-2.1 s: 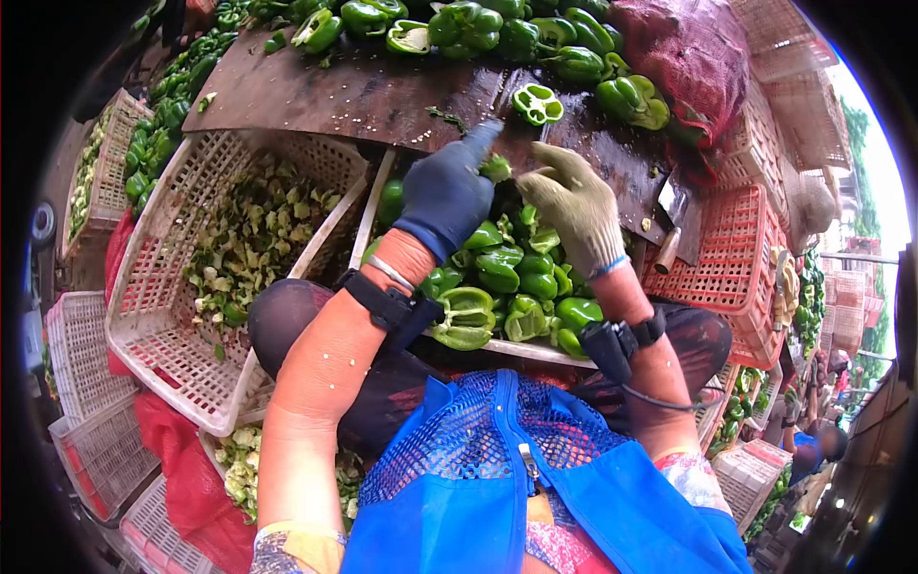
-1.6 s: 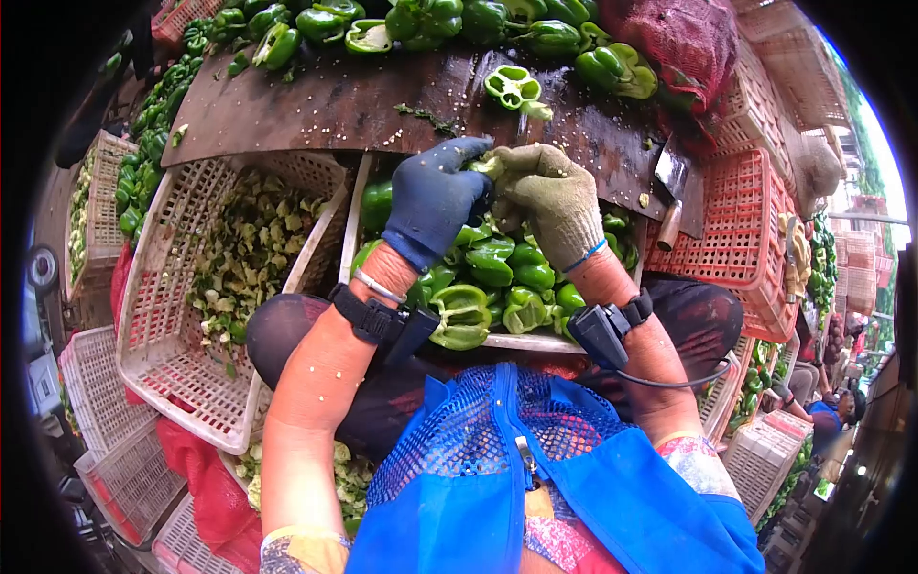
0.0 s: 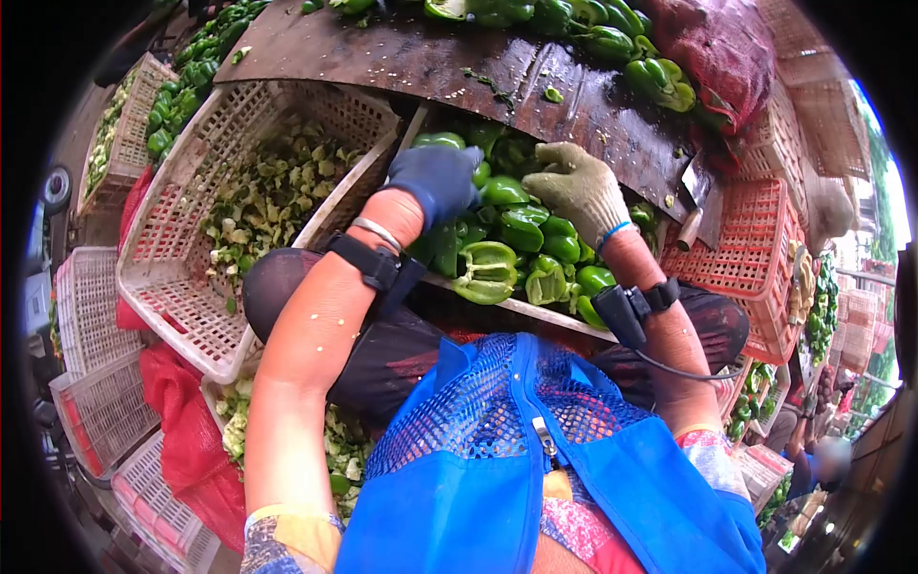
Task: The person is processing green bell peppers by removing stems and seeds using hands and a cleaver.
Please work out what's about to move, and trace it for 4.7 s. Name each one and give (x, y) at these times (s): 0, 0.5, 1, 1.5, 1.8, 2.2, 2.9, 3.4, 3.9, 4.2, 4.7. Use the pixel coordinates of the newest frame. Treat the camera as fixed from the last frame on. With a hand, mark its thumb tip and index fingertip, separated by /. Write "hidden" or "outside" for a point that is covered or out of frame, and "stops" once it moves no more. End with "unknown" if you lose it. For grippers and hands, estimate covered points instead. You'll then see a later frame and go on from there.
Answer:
split green pepper with curved stem: (499, 9) (499, 9) (499, 9) (501, 10) (526, 65) (551, 60) (529, 57) (496, 25) (483, 54) (478, 56) (487, 78)
left hand: (466, 187)/(471, 156) (439, 83)/(433, 64) (409, 55)/(411, 42) (447, 51)/(426, 39) (528, 80)/(487, 41) (497, 60)/(484, 38) (581, 104)/(552, 90) (511, 46)/(506, 43) (455, 71)/(459, 66) (451, 51)/(447, 52) (476, 86)/(466, 65)
right hand: (526, 182)/(539, 155) (497, 279)/(495, 267) (515, 141)/(522, 116) (511, 7)/outside (550, 72)/(551, 53) (604, 65)/(606, 48) (596, 102)/(595, 83) (591, 173)/(608, 143) (509, 64)/(518, 15) (489, 57)/(491, 41) (493, 56)/(491, 45)

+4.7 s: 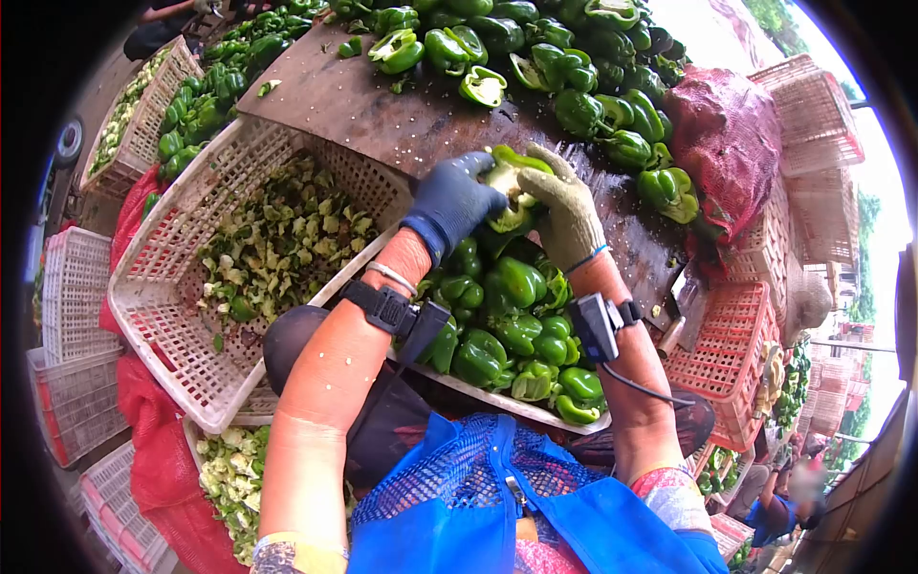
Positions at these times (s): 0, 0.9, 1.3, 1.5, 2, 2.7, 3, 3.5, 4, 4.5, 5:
split green pepper with curved stem: (514, 188) (679, 345) (591, 369) (591, 369) hidden hidden hidden hidden hidden hidden hidden
small green pepper half with white core: (483, 88) (483, 88) (483, 88) (483, 88) (474, 110) (577, 313) (572, 322) (578, 395) (533, 384) (576, 369) hidden
lobed green bell pepper: (660, 187) (660, 187) (660, 187) (660, 187) (660, 187) (660, 187) (660, 187) (660, 187) (660, 187) (660, 187) (646, 238)
left hand: (503, 199)/(495, 169) (276, 129)/(235, 120) (443, 161)/(432, 134) (431, 136)/(425, 118) (464, 123)/(427, 113) (572, 299)/(583, 275) (555, 328)/(555, 311) (559, 326)/(558, 322) (469, 167)/(458, 123) (522, 205)/(534, 171) (581, 258)/(598, 188)
right hand: (527, 174)/(524, 151) (677, 347)/(706, 324) (592, 394)/(603, 360) (612, 257)/(624, 222) (482, 132)/(474, 112) (583, 307)/(570, 288) (567, 337)/(559, 288) (578, 382)/(554, 321) (530, 423)/(525, 389) (658, 218)/(688, 186) (683, 243)/(636, 226)

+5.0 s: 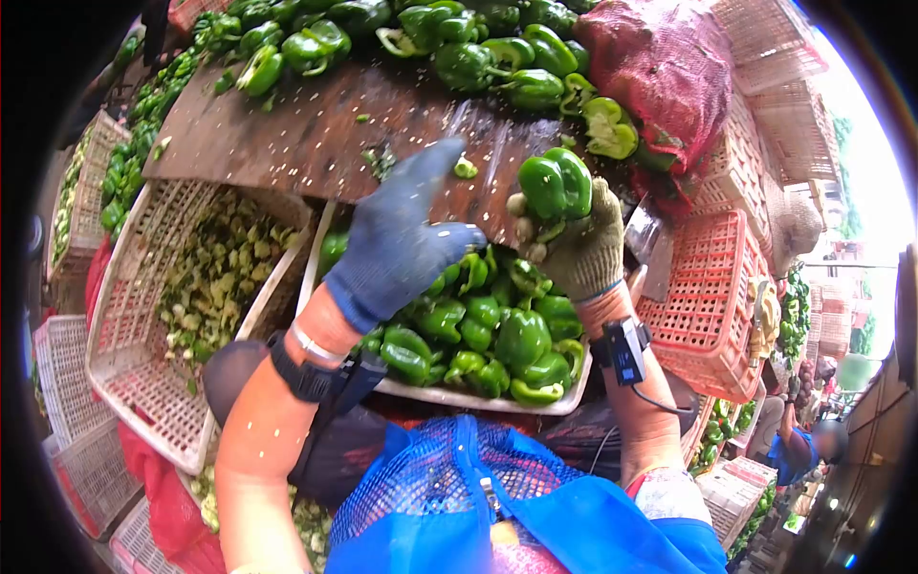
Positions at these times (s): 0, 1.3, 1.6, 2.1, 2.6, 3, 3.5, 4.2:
lobed green bell pepper: (555, 185) (500, 326) (535, 358) (535, 361) (488, 371) (505, 301) (515, 284) hidden
large light green pepper half: (610, 128) (610, 128) (610, 128) (610, 128) (610, 128) (610, 128) (606, 123) (503, 258)
left hand: (458, 232)/(456, 143) (500, 361)/(485, 313) (469, 352)/(472, 336) (509, 353)/(543, 302) (487, 301)/(493, 269) (256, 155)/(245, 131) (313, 179)/(313, 143) (474, 281)/(476, 210)
right hand: (603, 180)/(536, 174) (476, 375)/(485, 309) (541, 388)/(513, 337) (532, 348)/(509, 321) (504, 323)/(482, 329) (515, 307)/(516, 266) (605, 129)/(629, 125) (522, 255)/(484, 217)

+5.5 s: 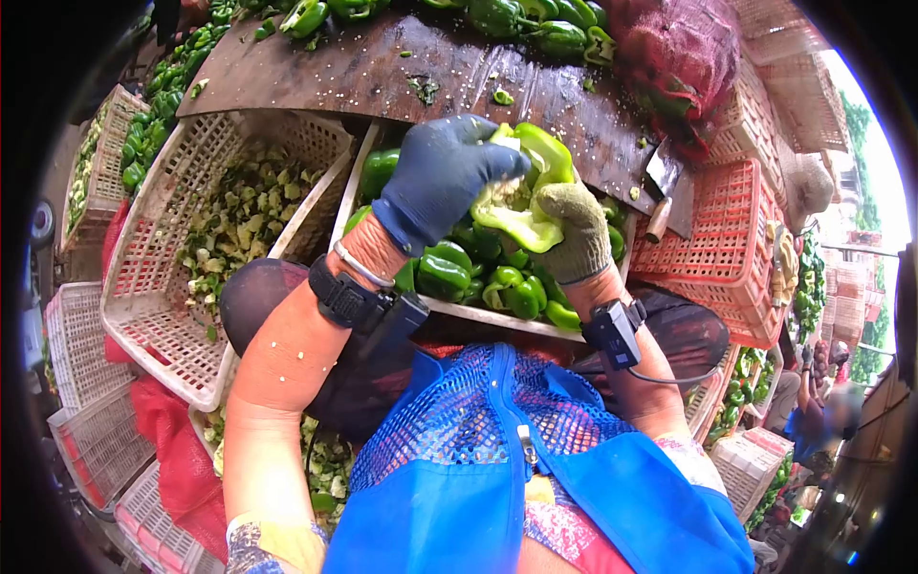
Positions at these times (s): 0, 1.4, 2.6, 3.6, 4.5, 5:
large light green pepper half: (526, 188) (552, 213) stops
elongated green pepper half with stem: (558, 39) (558, 39) (551, 79) (592, 181) (535, 219) (486, 222)
left hand: (518, 172)/(511, 149) (479, 141)/(485, 118) (464, 105)/(443, 63) (563, 171)/(559, 90) (536, 186)/(548, 170) (327, 44)/(305, 23)
right hand: (554, 195)/(517, 135) (456, 174)/(452, 161) (576, 72)/(552, 50) (575, 208)/(575, 159) (574, 214)/(550, 213) (574, 285)/(600, 248)

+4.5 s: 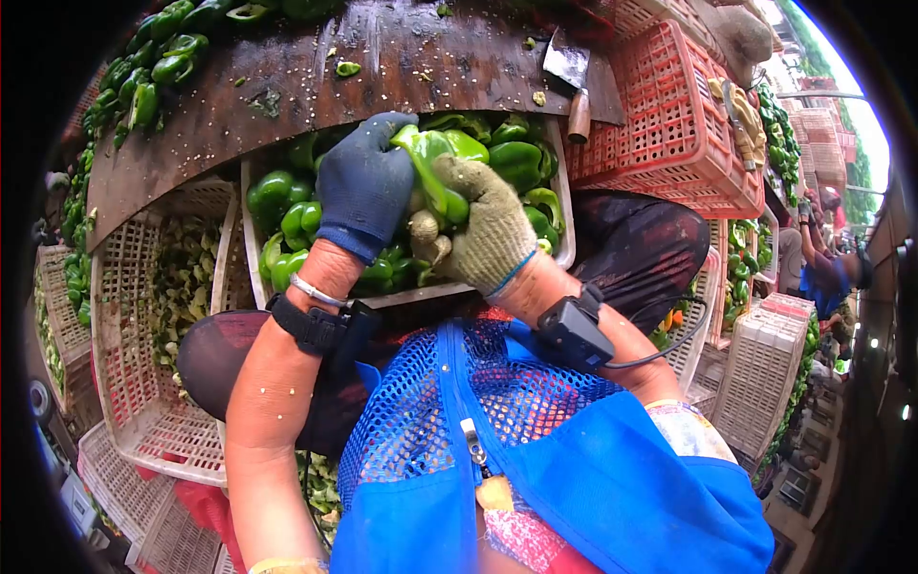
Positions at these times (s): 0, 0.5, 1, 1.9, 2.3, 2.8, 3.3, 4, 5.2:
large light green pepper half: (462, 146) (462, 146) (464, 149) (468, 153) (436, 153) stops
elongated green pepper half with stem: (435, 172) (391, 197) (400, 185) hidden hidden hidden hidden hidden hidden
small cut green pepper piece: outside outside outside outside outside outside (385, 136) (309, 135) hidden
glossy green pepper half: (346, 166) (346, 166) (346, 166) (346, 166) (346, 166) (346, 166) (346, 166) (346, 166) (278, 169)
left hand: (402, 145)/(409, 120) (142, 139)/(121, 133) (124, 199)/(106, 200) (466, 177)/(460, 134) (412, 179)/(401, 111) (298, 91)/(289, 85) (371, 159)/(352, 128) (112, 201)/(120, 176) (270, 203)/(261, 200)
right hand: (448, 156)/(421, 168) (509, 221)/(523, 172) (402, 193)/(377, 155) (492, 178)/(500, 136) (487, 112)/(485, 66) (407, 0)/outside (383, 164)/(380, 120) (322, 179)/(291, 119) (317, 178)/(301, 161)

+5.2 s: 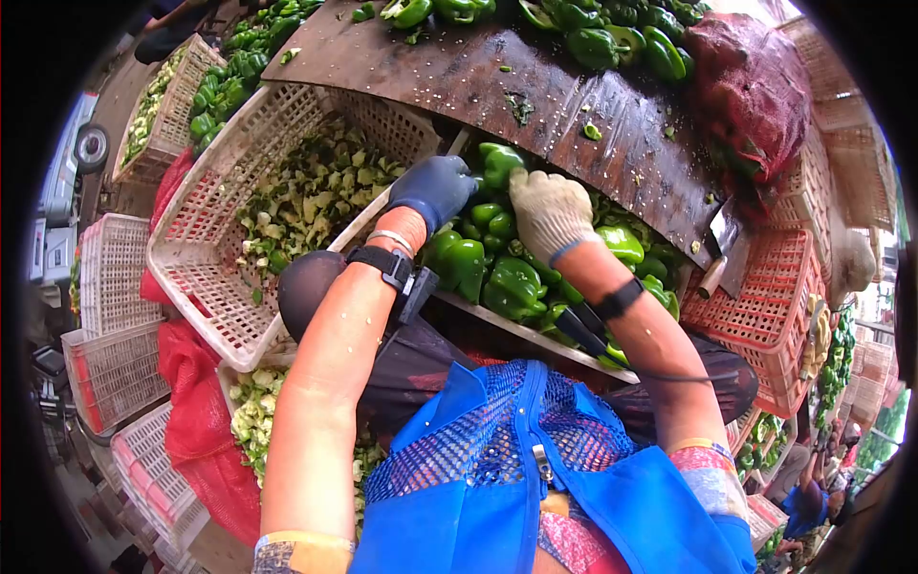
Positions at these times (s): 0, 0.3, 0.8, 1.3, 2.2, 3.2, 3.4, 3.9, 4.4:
round dark green bell pepper: (591, 49) (591, 49) (591, 49) (591, 49) (580, 171) (570, 208) (566, 208) (562, 202) (598, 241)
left hand: (473, 184)/(462, 174) (473, 158)/(461, 157) (468, 174)/(461, 173) (505, 142)/(506, 130) (584, 190)/(566, 143) (576, 221)/(571, 178) (562, 213)/(567, 186) (549, 192)/(558, 176) (392, 93)/(380, 57)
right hand: (528, 198)/(522, 175) (509, 193)/(502, 169) (540, 214)/(533, 186) (582, 82)/(603, 48) (596, 188)/(586, 138) (578, 212)/(578, 171) (587, 223)/(572, 184) (568, 226)/(567, 187) (580, 266)/(593, 221)

